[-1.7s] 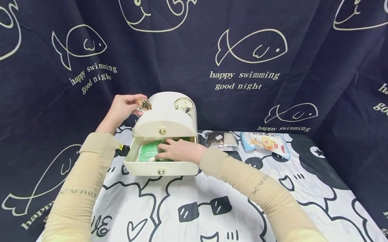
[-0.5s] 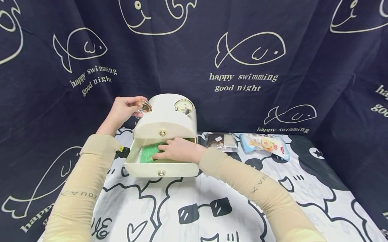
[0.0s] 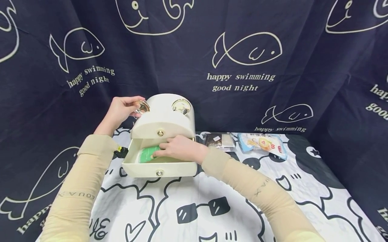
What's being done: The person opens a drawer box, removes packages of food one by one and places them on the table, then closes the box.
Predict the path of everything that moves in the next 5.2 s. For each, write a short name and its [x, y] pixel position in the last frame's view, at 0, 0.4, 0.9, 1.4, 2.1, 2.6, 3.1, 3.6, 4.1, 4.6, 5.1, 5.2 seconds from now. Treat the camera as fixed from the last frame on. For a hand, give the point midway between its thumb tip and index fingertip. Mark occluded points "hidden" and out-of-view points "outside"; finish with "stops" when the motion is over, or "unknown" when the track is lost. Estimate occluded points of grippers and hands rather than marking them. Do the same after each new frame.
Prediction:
green food packet: [153, 154] [153, 154] [154, 153] [153, 151] [152, 149] [156, 145] [167, 141] [181, 136] [195, 135] [207, 135] [216, 138] [217, 138]
right hand: [161, 157] [162, 156] [163, 150] [165, 146] [167, 142] [173, 136] [180, 135] [197, 129] [211, 129] [225, 129] [235, 134] [236, 136]

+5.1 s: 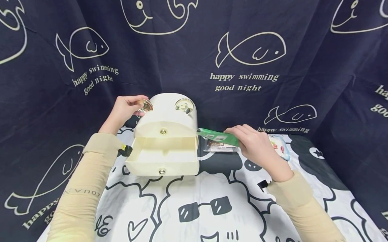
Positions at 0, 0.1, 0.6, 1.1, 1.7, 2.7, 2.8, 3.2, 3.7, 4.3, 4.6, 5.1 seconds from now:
green food packet: [219, 137] [220, 138] [222, 143] [221, 149] [219, 155] [219, 158] [219, 159] [219, 161] [219, 162] [219, 156] [218, 158] [219, 161]
right hand: [238, 134] [239, 135] [241, 143] [238, 150] [234, 156] [231, 158] [231, 159] [232, 165] [231, 166] [230, 158] [230, 160] [231, 164]

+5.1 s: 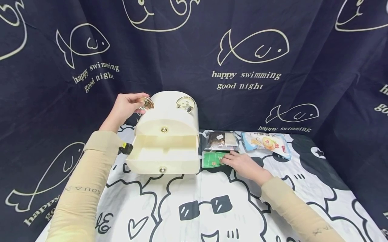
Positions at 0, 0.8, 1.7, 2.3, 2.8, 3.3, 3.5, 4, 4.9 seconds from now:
right hand: [232, 163] [230, 170] [229, 175] [220, 171] [209, 172] [195, 173] [190, 173] [176, 173] [164, 171]

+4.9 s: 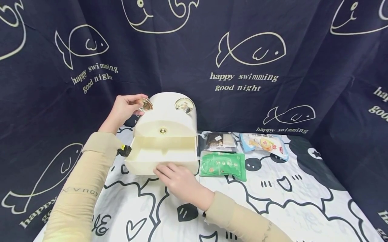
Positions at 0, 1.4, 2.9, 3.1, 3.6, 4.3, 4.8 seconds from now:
cream rectangular drawer with gold knob: [162, 159] [162, 155] [164, 146] stops
right hand: [162, 172] [163, 166] [166, 151] stops

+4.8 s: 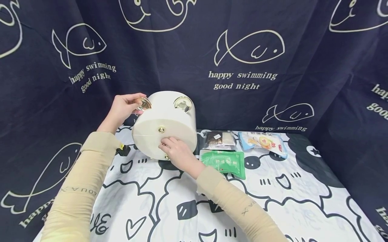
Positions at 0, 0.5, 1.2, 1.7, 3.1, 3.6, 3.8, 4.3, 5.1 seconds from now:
cream curved drawer with gold knob: [165, 155] [165, 155] [165, 155] [165, 155] [165, 155] [165, 156] [165, 158] [165, 160] [164, 166]
right hand: [165, 147] [166, 156] [169, 159] [168, 160] [167, 160] [167, 161] [166, 166] [166, 170] [163, 183]

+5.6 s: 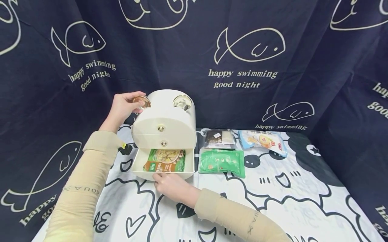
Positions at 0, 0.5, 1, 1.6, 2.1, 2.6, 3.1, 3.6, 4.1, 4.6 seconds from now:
right hand: [163, 185] [164, 186] [162, 185] [164, 164] [169, 163] [169, 167] [169, 170] [170, 169] [169, 169] [166, 163]

